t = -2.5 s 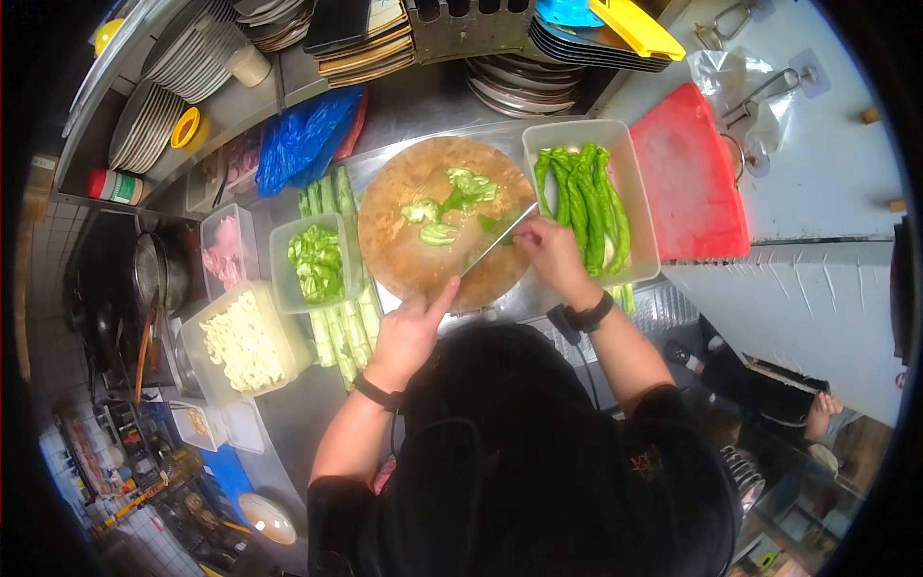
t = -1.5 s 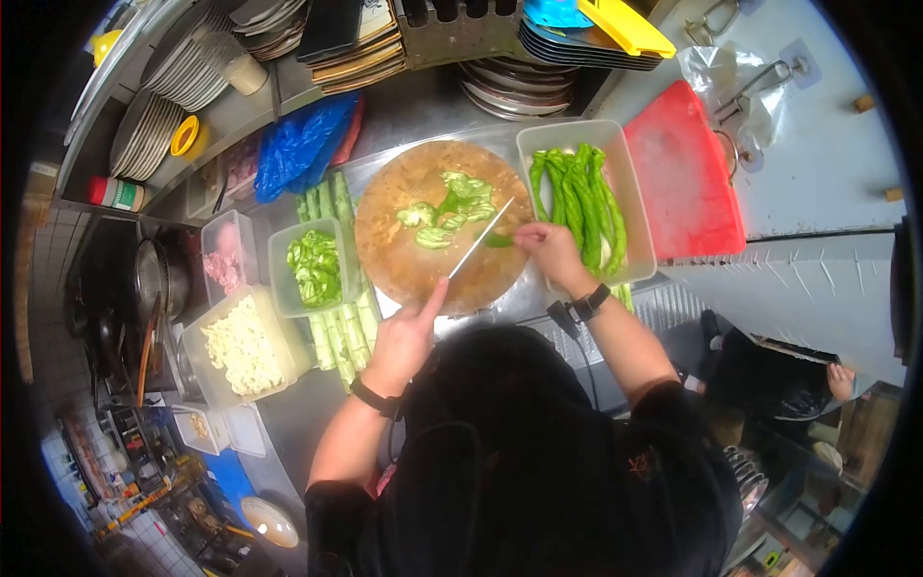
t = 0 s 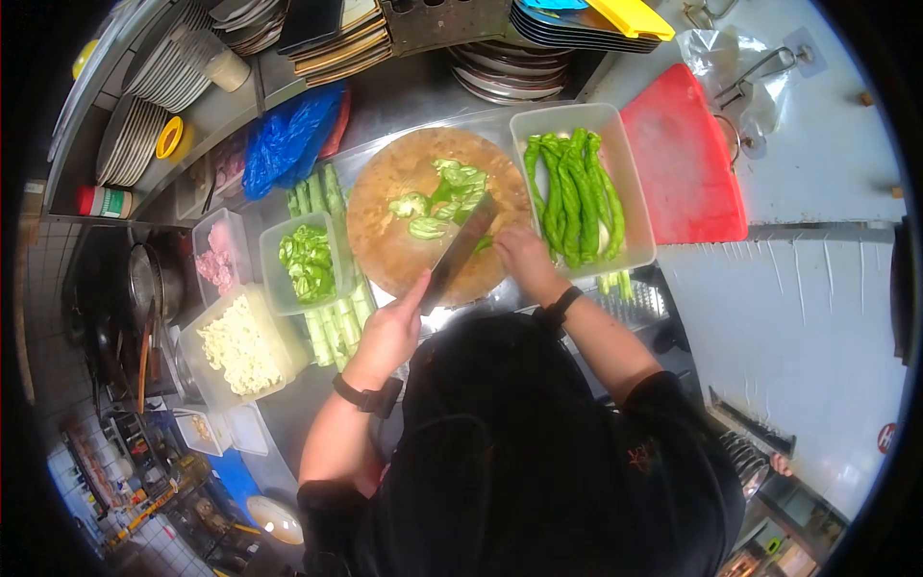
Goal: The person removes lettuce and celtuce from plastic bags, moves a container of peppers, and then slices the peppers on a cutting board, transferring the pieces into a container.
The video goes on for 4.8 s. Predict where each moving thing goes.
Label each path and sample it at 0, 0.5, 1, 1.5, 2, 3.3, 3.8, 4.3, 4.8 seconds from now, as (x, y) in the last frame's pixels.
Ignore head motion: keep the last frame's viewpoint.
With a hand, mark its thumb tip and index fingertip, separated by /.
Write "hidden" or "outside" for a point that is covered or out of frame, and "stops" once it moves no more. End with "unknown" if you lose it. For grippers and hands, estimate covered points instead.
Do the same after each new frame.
steel cleaver: (464, 242) (464, 229) (479, 239) (367, 244) (415, 209) (229, 286) (396, 211) (410, 210) (413, 207)
pile of green pepper slices: (441, 199) (441, 199) (441, 199) (441, 199) (426, 196) (271, 267) hidden hidden hidden
long green pepper: hidden hidden hidden hidden hidden hidden (591, 162) (600, 186) (487, 193)
left hand: (416, 314)/(425, 269) (428, 300)/(432, 258) (435, 302)/(443, 261) (378, 302)/(349, 273) (419, 265)/(393, 235) (302, 341)/(260, 329) (381, 302)/(376, 261) (387, 297)/(386, 251) (387, 304)/(392, 254)
right hand: (498, 247)/(499, 245) (500, 247)/(498, 247) (497, 247)/(497, 247) (459, 246)/(466, 200) (426, 238)/(428, 170) (289, 289)/(280, 246) (570, 182)/(576, 177) (594, 179)/(604, 173) (484, 192)/(488, 192)

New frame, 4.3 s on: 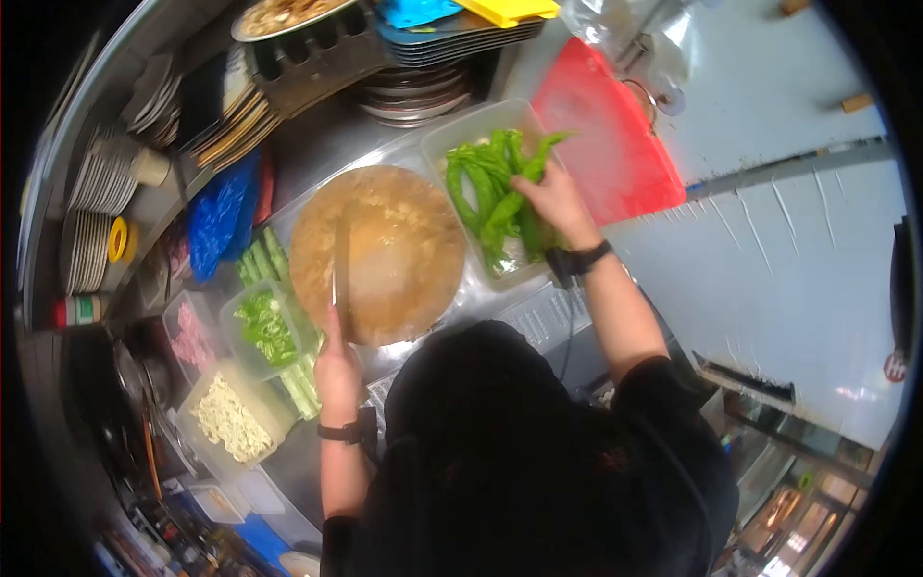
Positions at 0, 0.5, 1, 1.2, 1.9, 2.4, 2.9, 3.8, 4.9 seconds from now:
steel cleaver: (342, 260) (341, 258) (353, 258) (349, 247) (374, 260) (383, 260) (375, 258) (376, 262) (385, 257)
long green pepper: (519, 188) (409, 226) (416, 235) (423, 244) (424, 233) (427, 239) (431, 244) (428, 243) (414, 253)
left hand: (342, 347)/(328, 305) (342, 354)/(332, 309) (347, 351)/(342, 304) (345, 352)/(336, 304) (361, 345)/(360, 299) (366, 345)/(365, 303) (363, 346)/(359, 306) (358, 354)/(359, 309) (368, 344)/(369, 303)
right hand: (511, 182)/(521, 173) (404, 226)/(410, 223) (419, 244)/(414, 230) (428, 257)/(413, 244) (421, 233)/(432, 240) (418, 249)/(425, 229) (446, 251)/(446, 236) (443, 250)/(445, 234) (432, 260)/(435, 255)

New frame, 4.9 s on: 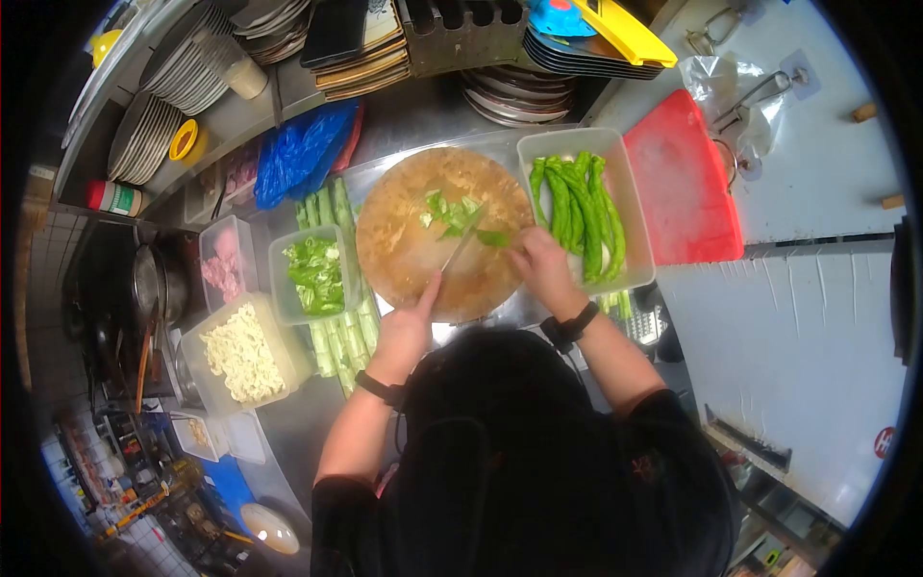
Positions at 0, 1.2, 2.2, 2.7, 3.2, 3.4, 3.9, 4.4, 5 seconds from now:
steel cleaver: (464, 237) (477, 237) (472, 252) (468, 245) (433, 228) (463, 228) (449, 237) (450, 241) (454, 249)
long green pepper: hidden hidden hidden (595, 201) (544, 211) (522, 213) (540, 214) (532, 229) (513, 246)
left hand: (422, 316)/(436, 276) (415, 325)/(438, 281) (426, 313)/(440, 275) (443, 308)/(440, 268) (406, 313)/(410, 268) (411, 319)/(432, 273) (408, 323)/(427, 279) (415, 324)/(426, 277) (413, 326)/(429, 283)
right hand: (511, 251)/(516, 247) (510, 246)/(514, 241) (514, 247)/(512, 248) (594, 219)/(605, 199) (540, 210)/(547, 207) (505, 221)/(519, 212) (524, 212)/(538, 216) (520, 235)/(532, 226) (516, 257)/(514, 239)

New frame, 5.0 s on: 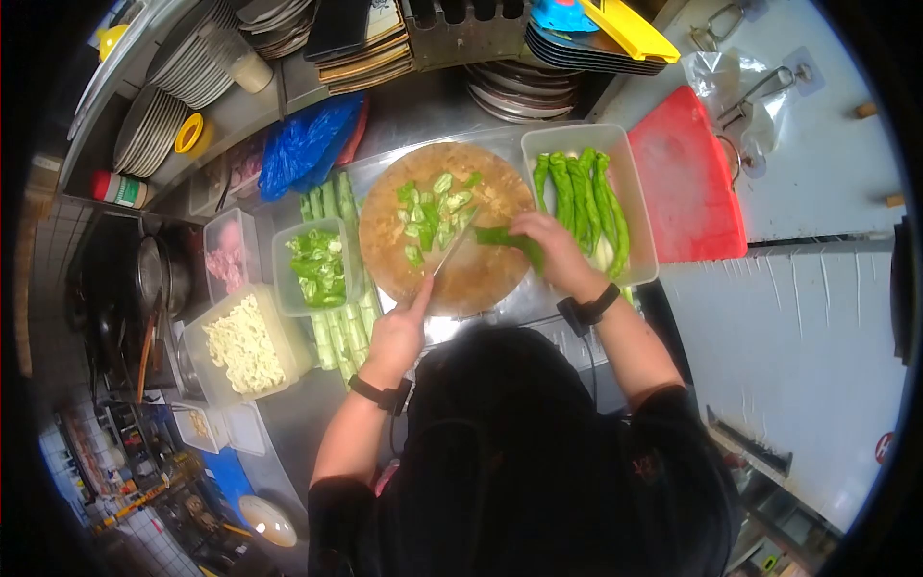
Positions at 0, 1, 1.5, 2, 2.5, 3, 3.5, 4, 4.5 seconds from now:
steel cleaver: (456, 242) (485, 228) (486, 225) (453, 242) (469, 240) (476, 242) (471, 230) (479, 225) (454, 238)
right hand: (517, 251)/(515, 233) (542, 230)/(559, 235) (544, 220)/(545, 233) (527, 246)/(533, 225) (533, 257)/(520, 240) (531, 253)/(524, 237) (532, 230)/(540, 223) (527, 219)/(539, 229) (517, 238)/(522, 231)

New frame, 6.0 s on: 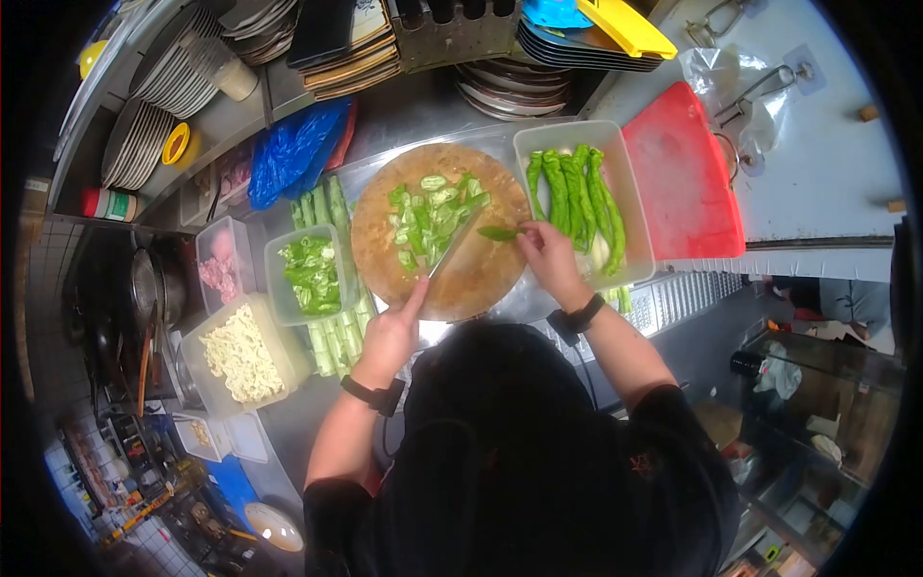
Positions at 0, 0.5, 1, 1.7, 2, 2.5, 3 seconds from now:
steel cleaver: (457, 239) (473, 252) (479, 245) (462, 248) (466, 251) (428, 246) (370, 298)
left hand: (407, 319)/(425, 279) (415, 321)/(440, 282) (428, 317)/(446, 278) (418, 318)/(424, 278) (422, 318)/(431, 278) (407, 320)/(395, 281) (381, 358)/(353, 330)
right hand: (519, 239)/(523, 231) (517, 236)/(520, 237) (518, 225)/(519, 231) (504, 231)/(507, 229) (508, 232)/(511, 233) (495, 234)/(498, 235) (471, 227)/(472, 217)

